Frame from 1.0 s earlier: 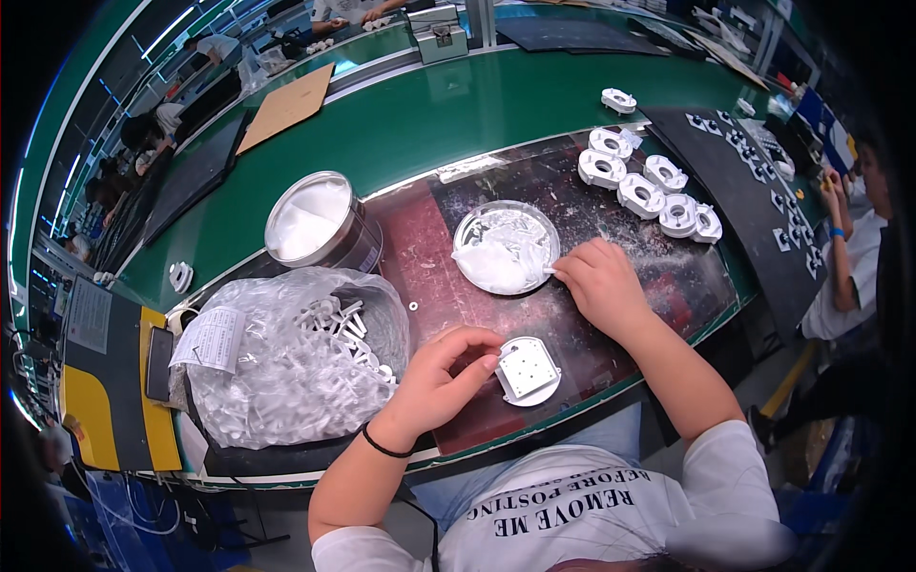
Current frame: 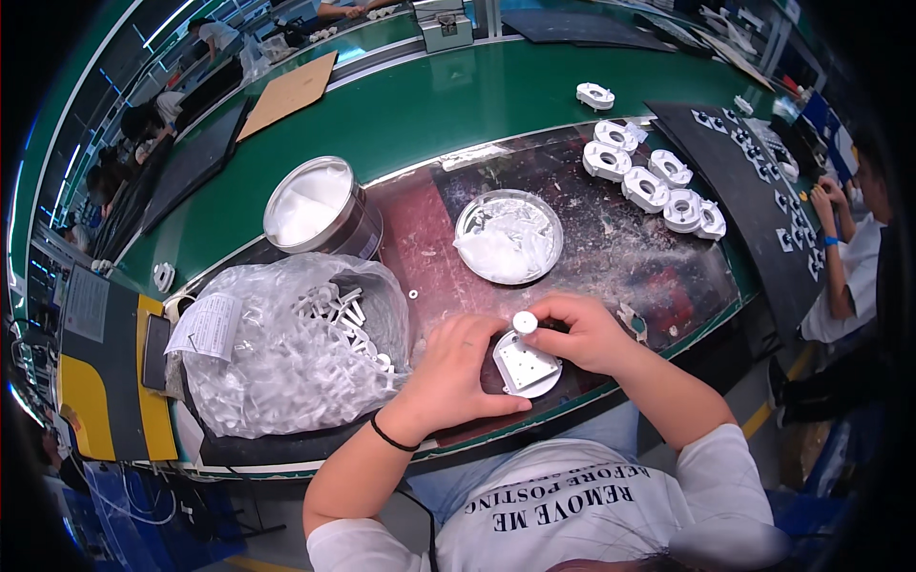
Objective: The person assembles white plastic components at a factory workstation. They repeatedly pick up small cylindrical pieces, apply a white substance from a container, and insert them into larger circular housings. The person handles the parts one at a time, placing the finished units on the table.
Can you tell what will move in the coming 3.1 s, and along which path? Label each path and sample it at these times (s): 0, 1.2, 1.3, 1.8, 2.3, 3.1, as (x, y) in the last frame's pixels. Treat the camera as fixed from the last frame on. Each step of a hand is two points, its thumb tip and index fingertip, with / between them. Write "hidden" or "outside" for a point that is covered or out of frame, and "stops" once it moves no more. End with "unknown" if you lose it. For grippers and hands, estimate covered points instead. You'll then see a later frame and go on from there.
white circular housing: (527, 365) (532, 364) (531, 362) (516, 273) (419, 137) (401, 129)
small white cylindrical pin with round head: (525, 323) (531, 333) (529, 337) (450, 202) (403, 129) hidden
white circular housing: (595, 96) (595, 96) (595, 96) (595, 96) (595, 96) (551, 90)
left hand: (521, 404)/(506, 322) (524, 402)/(514, 327) (525, 401)/(514, 328) (519, 315)/(486, 238) (439, 144)/(399, 142) (503, 102)/(494, 89)
right hand: (528, 340)/(519, 324) (540, 343)/(530, 323) (567, 337)/(550, 316) (634, 324)/(628, 311) (629, 327)/(623, 322) (627, 324)/(619, 320)

